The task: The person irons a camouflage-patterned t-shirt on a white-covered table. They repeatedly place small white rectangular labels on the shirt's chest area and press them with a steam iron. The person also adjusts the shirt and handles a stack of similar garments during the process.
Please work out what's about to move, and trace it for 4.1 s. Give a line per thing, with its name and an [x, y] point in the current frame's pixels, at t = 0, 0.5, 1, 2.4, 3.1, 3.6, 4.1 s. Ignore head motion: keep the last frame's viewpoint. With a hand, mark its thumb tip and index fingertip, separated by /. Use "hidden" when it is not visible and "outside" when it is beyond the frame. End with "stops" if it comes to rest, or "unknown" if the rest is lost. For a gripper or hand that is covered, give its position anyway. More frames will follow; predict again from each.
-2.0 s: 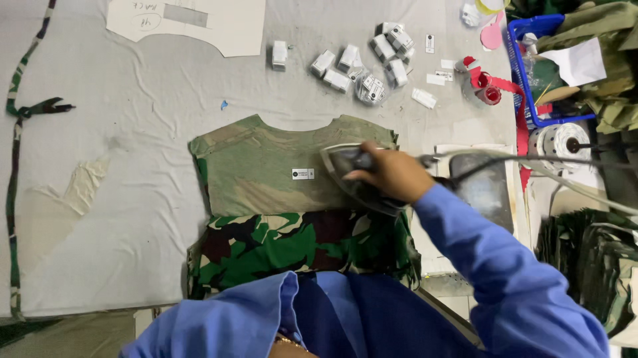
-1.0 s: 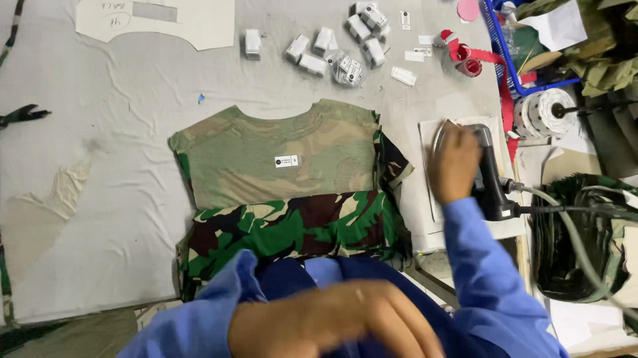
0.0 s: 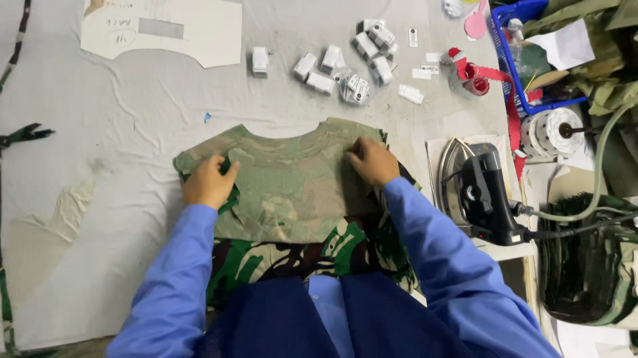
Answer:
camouflage shirt panel: [294, 194] [292, 183] [285, 184] [241, 173] stops
small white label: hidden hidden hidden [314, 146] [293, 177] stops
left hand: [235, 168]/[223, 162] [259, 183]/[261, 162] [280, 237]/[273, 223] [344, 257]/[345, 252] [281, 187]/[239, 152] stops
right hand: [353, 156]/[356, 150] [335, 168]/[334, 149] [360, 92]/[362, 82] [326, 141]/[324, 131] [301, 178]/[323, 168] stops

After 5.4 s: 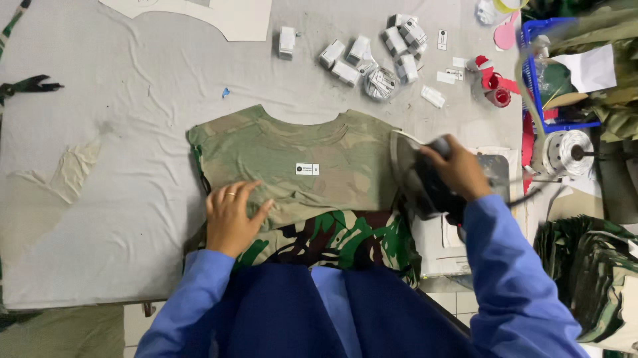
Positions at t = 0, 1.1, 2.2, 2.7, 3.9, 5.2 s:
black steam iron: [427, 179] [487, 199] stops
camouflage shirt panel: [314, 241] [288, 191] [300, 177] [302, 168] stops
left hand: [269, 204]/[257, 188] [264, 176]/[262, 167] [242, 144]/[232, 138] [283, 182]/[278, 152] [274, 168]/[261, 137] [297, 174]/[255, 136]
right hand: [416, 155]/[431, 147] [299, 199]/[298, 172] [376, 141]/[373, 140] [339, 161]/[343, 139] [386, 92]/[390, 87] [318, 171]/[338, 162]

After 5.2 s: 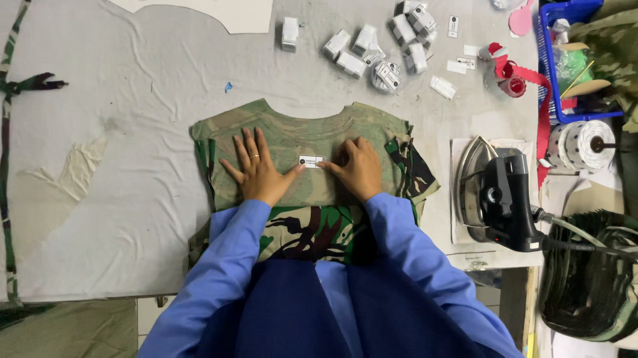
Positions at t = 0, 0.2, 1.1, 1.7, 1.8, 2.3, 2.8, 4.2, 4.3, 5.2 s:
black steam iron: [497, 194] [497, 194] [497, 194] [494, 193] [491, 187] [289, 162] [496, 195] [507, 196] stops
camouflage shirt panel: [311, 234] [311, 234] [311, 234] [311, 234] [311, 234] [311, 234] [311, 234] [305, 238] [302, 245] [305, 171]
left hand: [301, 170]/[258, 131] [301, 171]/[258, 131] [303, 170]/[263, 132] [241, 149]/[225, 126] [235, 147]/[222, 127] [209, 148]/[197, 132] [222, 144]/[204, 131] [267, 236]/[270, 230] [260, 237]/[255, 235] [247, 141]/[233, 135]
right hand: [322, 166]/[343, 157] [322, 167]/[343, 158] [323, 167]/[344, 160] [500, 162]/[526, 167] [493, 158]/[516, 161] [268, 166]/[275, 140] [492, 159]/[512, 160] [346, 236]/[348, 221] [343, 253]/[348, 230] [374, 128]/[380, 128]

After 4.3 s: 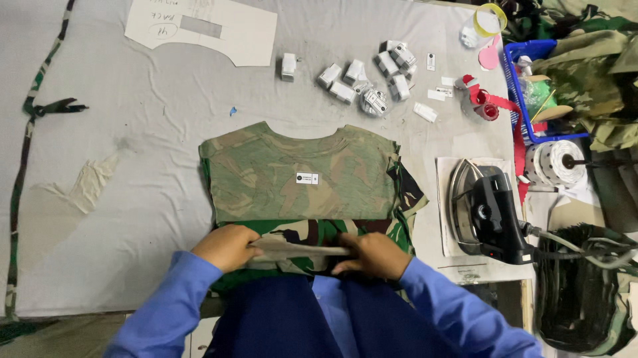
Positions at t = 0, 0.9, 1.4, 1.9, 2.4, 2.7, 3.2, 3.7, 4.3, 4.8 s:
camouflage shirt panel: [299, 253] [302, 187] [302, 181] stops
small white label: hidden hidden hidden hidden hidden hidden hidden [341, 136] [310, 176] [310, 177]
left hand: [259, 245]/[254, 244] [248, 157]/[236, 152] [290, 171]/[285, 144] [276, 175]/[266, 145] [276, 175]/[265, 146] [276, 175]/[265, 146] [276, 176]/[265, 147] [301, 170]/[293, 157] [296, 178]/[265, 151] [298, 184]/[266, 148]
right hand: [339, 261]/[343, 239] [365, 147]/[370, 147] [356, 153]/[361, 142] [374, 110]/[377, 103] [377, 116]/[380, 102] [380, 109]/[379, 93] [379, 109]/[385, 90] [342, 131]/[349, 131] [317, 178]/[331, 169] [318, 178]/[334, 168]

